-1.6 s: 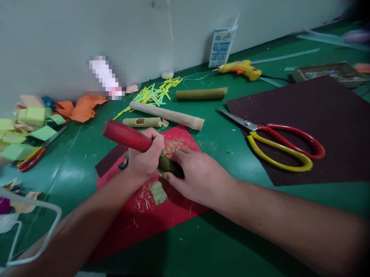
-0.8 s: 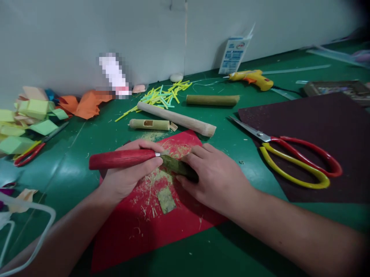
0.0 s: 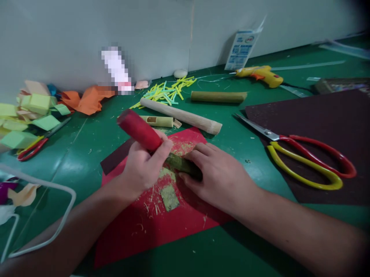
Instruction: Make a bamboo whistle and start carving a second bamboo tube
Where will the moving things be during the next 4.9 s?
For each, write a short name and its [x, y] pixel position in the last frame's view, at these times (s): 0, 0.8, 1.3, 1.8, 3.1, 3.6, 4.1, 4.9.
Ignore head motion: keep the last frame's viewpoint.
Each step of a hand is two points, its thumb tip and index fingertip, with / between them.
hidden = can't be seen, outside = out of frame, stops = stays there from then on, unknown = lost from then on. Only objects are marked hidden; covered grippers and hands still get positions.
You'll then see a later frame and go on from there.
red-handled carving knife: [145, 135] [156, 130] [158, 130] [156, 131] [143, 128] [146, 128] [145, 129] [142, 128]
left hand: [168, 141]/[167, 148] [178, 134]/[169, 148] [177, 136]/[167, 151] [177, 136]/[168, 151] [163, 129]/[159, 141] [165, 130]/[160, 144] [163, 134]/[156, 145] [162, 131]/[158, 144]
right hand: [185, 171]/[189, 167] [185, 172]/[188, 168] [181, 174]/[185, 169] [180, 174]/[184, 169] [184, 170]/[189, 164] [179, 166]/[186, 164] stops

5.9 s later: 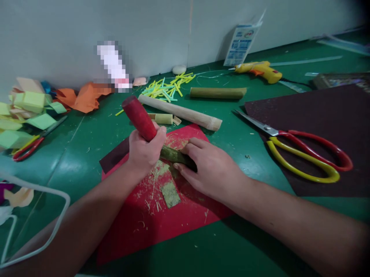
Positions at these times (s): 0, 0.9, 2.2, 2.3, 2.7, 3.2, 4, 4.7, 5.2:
red-handled carving knife: [143, 125] [144, 123] [142, 122] [143, 123] [144, 122] [142, 121] [152, 122] [144, 123] [147, 123]
right hand: [180, 162]/[185, 161] [178, 161]/[184, 158] [189, 160]/[182, 152] [187, 161]/[183, 154] [185, 164]/[182, 158] [185, 164]/[182, 159] [179, 167]/[182, 165] [182, 165]/[182, 161] [180, 165]/[182, 160]

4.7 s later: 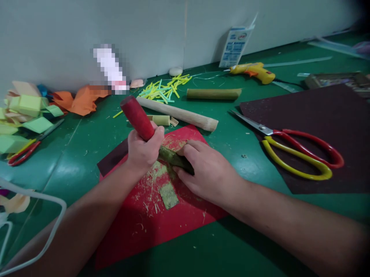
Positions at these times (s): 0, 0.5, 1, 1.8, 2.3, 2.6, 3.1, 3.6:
red-handled carving knife: [142, 125] [144, 125] [146, 127] [144, 124] [145, 123] [143, 124] [144, 124] [148, 140]
left hand: [161, 128]/[156, 141] [164, 131]/[156, 142] [165, 135]/[157, 144] [164, 129]/[160, 140] [162, 130]/[157, 141] [163, 129]/[158, 140] [162, 131]/[157, 141] [170, 142]/[163, 146]

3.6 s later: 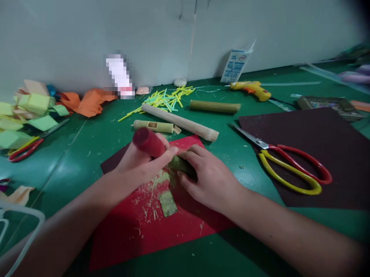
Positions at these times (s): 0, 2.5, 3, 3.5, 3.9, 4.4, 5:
red-handled carving knife: [153, 146] hidden hidden hidden [161, 138] [154, 131] [150, 142]
green bamboo tube: [184, 166] [194, 164] [192, 176] [184, 174] [188, 172] [183, 170] [177, 173]
right hand: [182, 172]/[178, 164] [172, 170]/[176, 154] [179, 179]/[176, 160] [179, 179]/[178, 169] [186, 172]/[181, 168] [184, 177]/[185, 168] [195, 173]/[191, 163]

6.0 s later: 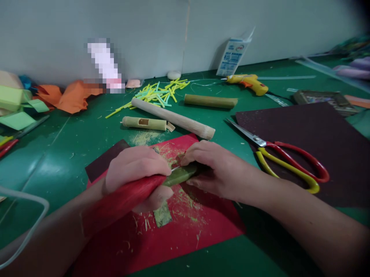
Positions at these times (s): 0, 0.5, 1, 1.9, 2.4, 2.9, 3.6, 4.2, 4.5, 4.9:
red-handled carving knife: [133, 195] [149, 241] [164, 259] [165, 249] [169, 249] [163, 247] [127, 181] [128, 180] [126, 181] [119, 184]
green bamboo tube: [180, 175] [183, 175] [184, 177] [185, 172] [186, 172] [185, 172] [180, 169] [184, 168] stops
left hand: [175, 189]/[175, 177] [184, 214]/[179, 198] [188, 221]/[190, 212] [190, 209]/[192, 201] [191, 206]/[186, 205] [187, 205]/[184, 202] [161, 160]/[162, 164] [163, 161]/[163, 165] [161, 158]/[161, 164] [156, 159]/[156, 162]
right hand: [193, 177]/[183, 169] [192, 180]/[185, 171] [196, 179]/[189, 173] [194, 176]/[187, 169] [195, 177]/[187, 170] [191, 177]/[187, 168] [190, 171]/[182, 169] [205, 146]/[191, 142] [219, 131]/[206, 128] [205, 147]/[191, 138]

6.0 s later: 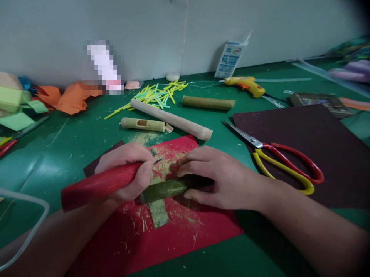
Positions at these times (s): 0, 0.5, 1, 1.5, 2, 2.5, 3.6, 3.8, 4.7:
red-handled carving knife: [110, 182] [125, 181] [149, 168] [154, 172] [149, 189] [148, 188] [127, 178] [130, 161] hidden
green bamboo tube: [176, 186] [176, 183] [181, 185] [184, 182] [187, 182] [185, 182] [174, 186] stops
left hand: [149, 161]/[153, 164] [164, 170]/[164, 176] [182, 187]/[179, 178] [189, 187]/[183, 183] [182, 182]/[183, 191] [182, 184]/[179, 194] [167, 178]/[165, 190] [173, 162]/[169, 178] unknown
right hand: [187, 191]/[178, 178] [188, 189]/[179, 175] [187, 192]/[178, 180] [186, 190]/[181, 183] [186, 191]/[181, 183] [187, 190]/[184, 184] [186, 189]/[180, 182] [186, 189]/[180, 183] [184, 190]/[184, 182]

